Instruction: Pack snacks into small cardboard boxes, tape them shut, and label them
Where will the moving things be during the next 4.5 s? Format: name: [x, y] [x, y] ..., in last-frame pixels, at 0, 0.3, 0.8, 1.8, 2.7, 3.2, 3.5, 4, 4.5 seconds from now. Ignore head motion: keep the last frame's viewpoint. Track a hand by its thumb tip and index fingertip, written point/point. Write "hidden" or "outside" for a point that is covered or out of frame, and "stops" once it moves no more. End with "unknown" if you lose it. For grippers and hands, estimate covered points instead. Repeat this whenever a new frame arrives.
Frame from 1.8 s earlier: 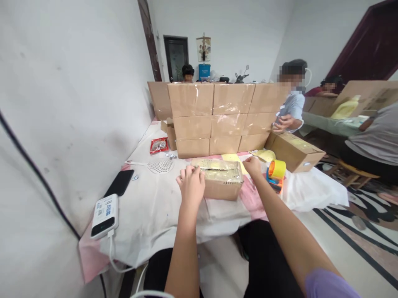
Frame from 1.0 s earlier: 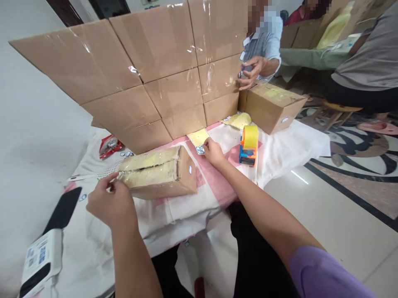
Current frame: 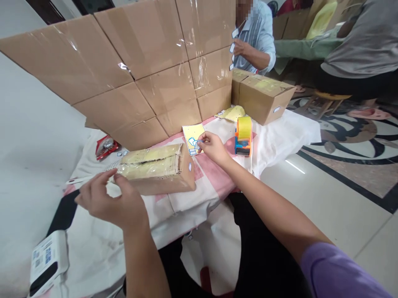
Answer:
clump of blue-edged white labels: [194, 145] [188, 162] [185, 175] [186, 173] [197, 157] [197, 145] [200, 143] [202, 141] [203, 141]
left hand: [123, 176]/[119, 169] [189, 186]/[190, 180] [185, 186]/[188, 184] [187, 183]/[190, 180] [187, 181]/[188, 180] [198, 180]/[201, 181] [200, 182]/[203, 185] [196, 183]/[199, 185] [199, 181]/[202, 184]
right hand: [198, 143]/[200, 141] [192, 164]/[197, 159] [193, 174]/[192, 166] [193, 181]/[190, 167] [203, 155]/[204, 148] [200, 143]/[200, 141] [202, 143]/[201, 140] [207, 135]/[205, 135] [204, 140]/[208, 135]

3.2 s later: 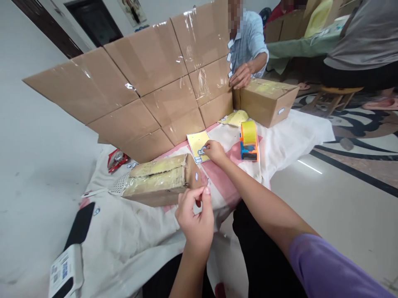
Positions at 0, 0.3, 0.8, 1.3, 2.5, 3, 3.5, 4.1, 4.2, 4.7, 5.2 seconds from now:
small cardboard box with yellowish taped top: [162, 180] [162, 180] [162, 180] [162, 180] [164, 180] [163, 180] [164, 179] [165, 180] [165, 180] [159, 181] [228, 136]
left hand: [204, 191]/[207, 192] [206, 193]/[210, 196] [202, 194]/[205, 196] [206, 192]/[208, 195] [172, 186]/[169, 184] [165, 183]/[164, 183] [166, 184]/[168, 181] [166, 185]/[168, 181] [166, 185]/[168, 181] [162, 188]/[165, 185] [181, 184]/[177, 176]
right hand: [205, 150]/[204, 149] [207, 151]/[205, 148] [211, 142]/[209, 143] [209, 147]/[212, 142] [209, 179]/[205, 181] [200, 177]/[197, 178] [199, 176]/[197, 177] [198, 168]/[192, 166] [200, 170]/[191, 166] [183, 213]/[183, 161] [259, 171]/[292, 124]

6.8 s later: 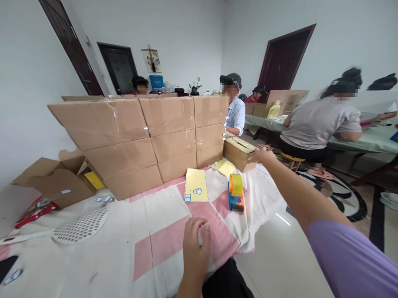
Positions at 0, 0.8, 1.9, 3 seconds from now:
small cardboard box with yellowish taped top: [249, 159] [232, 148] stops
left hand: [205, 227]/[208, 225] [209, 216]/[213, 221] stops

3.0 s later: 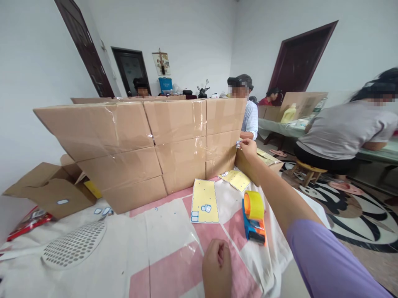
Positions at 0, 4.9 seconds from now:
small cardboard box with notched flaps: [53, 191] [123, 262]
left hand: [224, 245]/[229, 253] [161, 239]/[161, 237]
right hand: [238, 143]/[240, 144] [184, 210]/[178, 211]

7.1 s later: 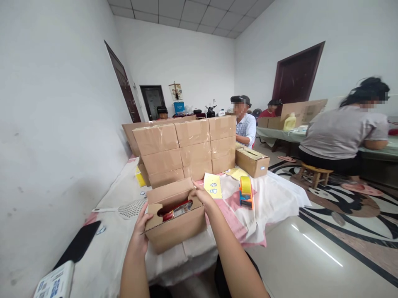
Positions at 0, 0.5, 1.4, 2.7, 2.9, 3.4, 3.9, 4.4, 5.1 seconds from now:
orange and blue tape dispenser with yellow roll: [246, 191] [246, 191] [246, 191] [246, 191] [246, 191] [246, 192] [239, 194] [202, 194] [193, 196]
right hand: [193, 195]/[188, 183] [192, 194]/[189, 191] [191, 209]/[190, 189] [194, 207]/[187, 189] [193, 207]/[188, 189] [245, 181]/[250, 173] [238, 192]/[240, 189] [201, 186]/[201, 183] [200, 183]/[201, 196]

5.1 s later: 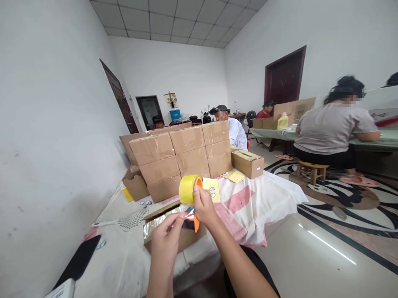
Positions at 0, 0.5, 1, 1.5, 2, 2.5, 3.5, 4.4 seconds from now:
orange and blue tape dispenser with yellow roll: [190, 201] [206, 191] [207, 196] [203, 204] [194, 209] [195, 201] [200, 202] [198, 203]
left hand: [184, 213]/[185, 215] [200, 222]/[200, 232] [208, 225]/[207, 234] [202, 228]/[203, 233] [192, 230]/[193, 233] [183, 250]/[180, 263] [190, 235]/[185, 255] [195, 233]/[191, 243]
right hand: [194, 188]/[196, 200] [215, 175]/[211, 186] [217, 177]/[215, 190] [210, 183]/[206, 189] [200, 189]/[196, 194] [209, 179]/[207, 194] [215, 179]/[212, 193] [213, 180]/[209, 191]

